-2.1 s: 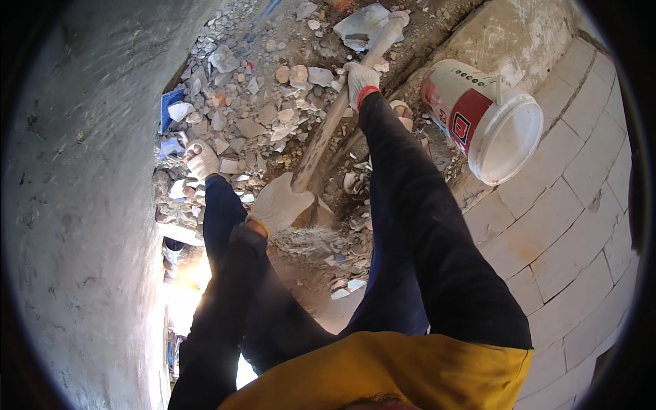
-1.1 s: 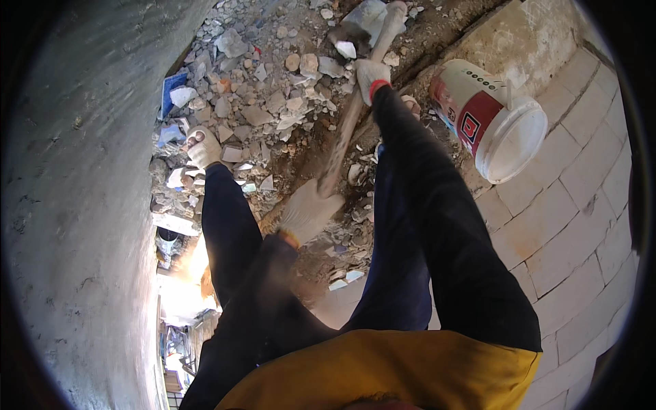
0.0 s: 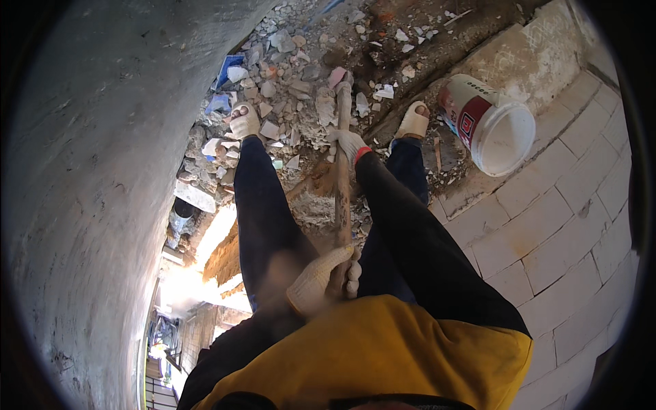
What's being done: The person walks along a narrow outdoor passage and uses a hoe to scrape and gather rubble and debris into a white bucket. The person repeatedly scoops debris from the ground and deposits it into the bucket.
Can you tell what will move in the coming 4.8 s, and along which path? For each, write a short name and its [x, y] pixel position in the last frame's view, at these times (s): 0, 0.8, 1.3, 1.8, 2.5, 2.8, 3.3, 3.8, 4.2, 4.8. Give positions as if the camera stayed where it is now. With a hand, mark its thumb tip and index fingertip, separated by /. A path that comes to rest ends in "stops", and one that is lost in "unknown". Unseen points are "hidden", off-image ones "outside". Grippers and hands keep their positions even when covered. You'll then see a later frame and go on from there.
wooden-handled hoe: [343, 149] [538, 267] [536, 253] [502, 182] [387, 113] [352, 124] [327, 168] [407, 183] [538, 284] [480, 187]
left hand: [343, 249]/[357, 259] [492, 409]/[493, 386] [485, 376]/[476, 319] [360, 205]/[361, 188] [340, 196]/[327, 192] [329, 226]/[317, 226] [326, 257]/[325, 265] [413, 306]/[427, 308] outside [352, 221]/[351, 203]
right hand: [329, 134]/[331, 138] [533, 197]/[524, 197] [537, 200]/[533, 198] [495, 164]/[493, 167] [380, 103]/[380, 105] [338, 118]/[338, 121] [314, 155]/[315, 158] [387, 134]/[388, 140] [528, 197]/[524, 198] [486, 164]/[483, 166]

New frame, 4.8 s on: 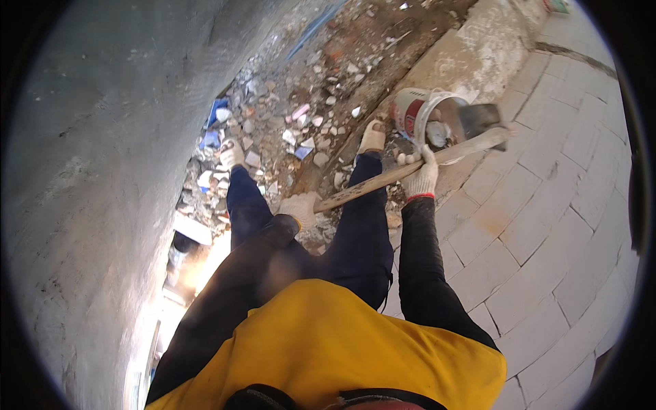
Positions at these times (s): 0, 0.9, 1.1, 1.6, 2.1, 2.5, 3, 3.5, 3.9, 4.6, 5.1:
wooden-handled hoe: [420, 166] [279, 157] [284, 163] [313, 167] [443, 207] [441, 198] [426, 140] [339, 126] [308, 163] [295, 182] [401, 195]
left hand: [316, 213]/[315, 200] [284, 234]/[280, 236] [294, 234]/[292, 238] [313, 223]/[341, 224] [455, 334]/[444, 332] [353, 279]/[343, 271] [347, 213]/[341, 207] [324, 200]/[316, 203] [308, 232]/[303, 236] [289, 238]/[307, 244] [425, 289]/[424, 308]
right hand: [423, 148]/[421, 150] [275, 165]/[277, 166] [277, 161]/[277, 164] [305, 149]/[309, 151] [435, 158]/[428, 162] [444, 173]/[442, 174] [414, 126]/[412, 132] [335, 120]/[335, 124] [302, 162]/[301, 165] [289, 170]/[292, 174] [392, 147]/[389, 154]

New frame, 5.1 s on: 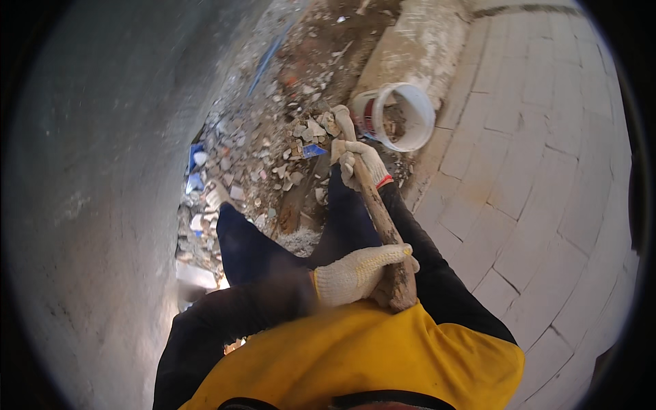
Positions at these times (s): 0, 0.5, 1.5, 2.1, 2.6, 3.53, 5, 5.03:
wooden-handled hoe: [362, 176] [401, 165] [239, 168] [263, 184] [317, 171] [385, 155] [256, 153] [255, 155]
left hand: [404, 249]/[412, 270] [330, 254]/[327, 241] [250, 234]/[247, 240] [272, 236]/[284, 237] [360, 228]/[372, 242] [307, 216]/[304, 209] [270, 223]/[269, 227] [271, 227]/[269, 232]
right hand: [349, 143]/[348, 149] [403, 143]/[402, 147] [238, 167]/[238, 170] [260, 179]/[262, 181] [310, 156]/[314, 161] [380, 141]/[380, 144] [254, 156]/[255, 158] [252, 162]/[254, 163]

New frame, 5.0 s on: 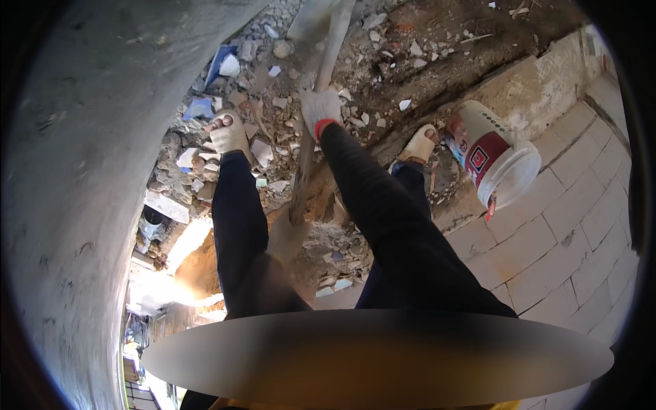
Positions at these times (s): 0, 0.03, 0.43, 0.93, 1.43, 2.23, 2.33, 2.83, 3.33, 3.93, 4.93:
wooden-handled hoe: [318, 100] [315, 102] [345, 101] [308, 110] [336, 182] [341, 195] [360, 172] [380, 145] [386, 109] [405, 91] [371, 114]
left hand: [306, 219]/[298, 217] [304, 225]/[297, 225] [316, 212]/[304, 205] [304, 227]/[295, 219] [331, 309]/[322, 296] [330, 312]/[318, 304] [338, 291]/[325, 282] [330, 254]/[320, 242] [340, 202]/[327, 195] [340, 180]/[330, 174] [330, 210]/[319, 206]
right hand: [309, 99]/[310, 101] [304, 105]/[305, 108] [333, 88]/[333, 95] [300, 98]/[305, 102] [318, 183]/[317, 188] [324, 191]/[325, 196] [346, 166]/[346, 171] [366, 137]/[365, 142] [379, 94]/[379, 98] [398, 71]/[396, 75] [357, 107]/[358, 110]

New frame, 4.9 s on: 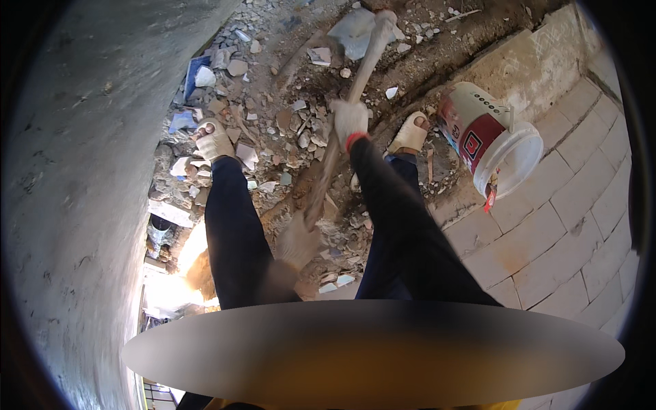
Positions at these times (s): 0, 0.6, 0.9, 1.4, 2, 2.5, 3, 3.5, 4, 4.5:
wooden-handled hoe: [348, 111] [356, 95] [351, 140] [363, 114] [298, 205] [357, 242] [507, 360] [498, 254] [473, 181] [355, 173]
left hand: [310, 214]/[301, 211] [314, 206]/[304, 201] [316, 266]/[303, 254] [305, 224]/[296, 213] [315, 317]/[310, 313] [383, 346]/[387, 350] outside [367, 297]/[365, 281] [374, 273]/[366, 261] [336, 281]/[323, 272]
right hand: [335, 104]/[338, 107] [350, 78]/[353, 85] [340, 131]/[338, 136] [353, 99]/[352, 106] [289, 206]/[289, 208] [327, 188]/[326, 191] [517, 283]/[512, 286] [492, 239]/[488, 241] [462, 174]/[461, 175] [337, 168]/[338, 169]

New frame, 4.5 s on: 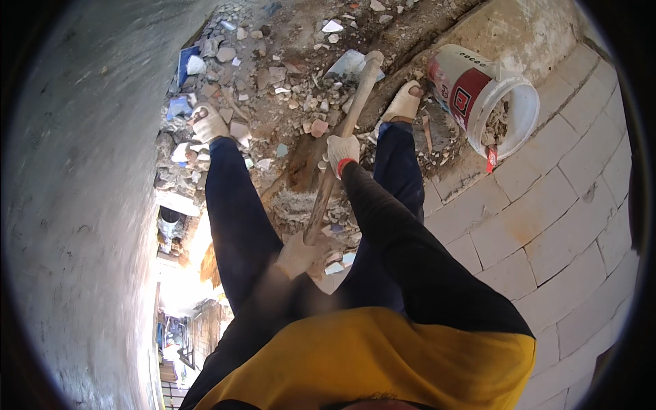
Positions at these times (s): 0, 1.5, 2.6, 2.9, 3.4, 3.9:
wooden-handled hoe: [344, 138] [543, 327] [313, 99] [272, 139] [299, 162] [461, 282]
left hand: [328, 246]/[317, 239] outside [285, 209]/[274, 204] [290, 257]/[283, 257] [313, 263]/[324, 257] [453, 394]/[452, 394]
right hand: [330, 139]/[331, 140] [553, 233]/[544, 229] [302, 97]/[298, 101] [267, 149]/[267, 151] [287, 139]/[287, 143] [445, 196]/[442, 205]

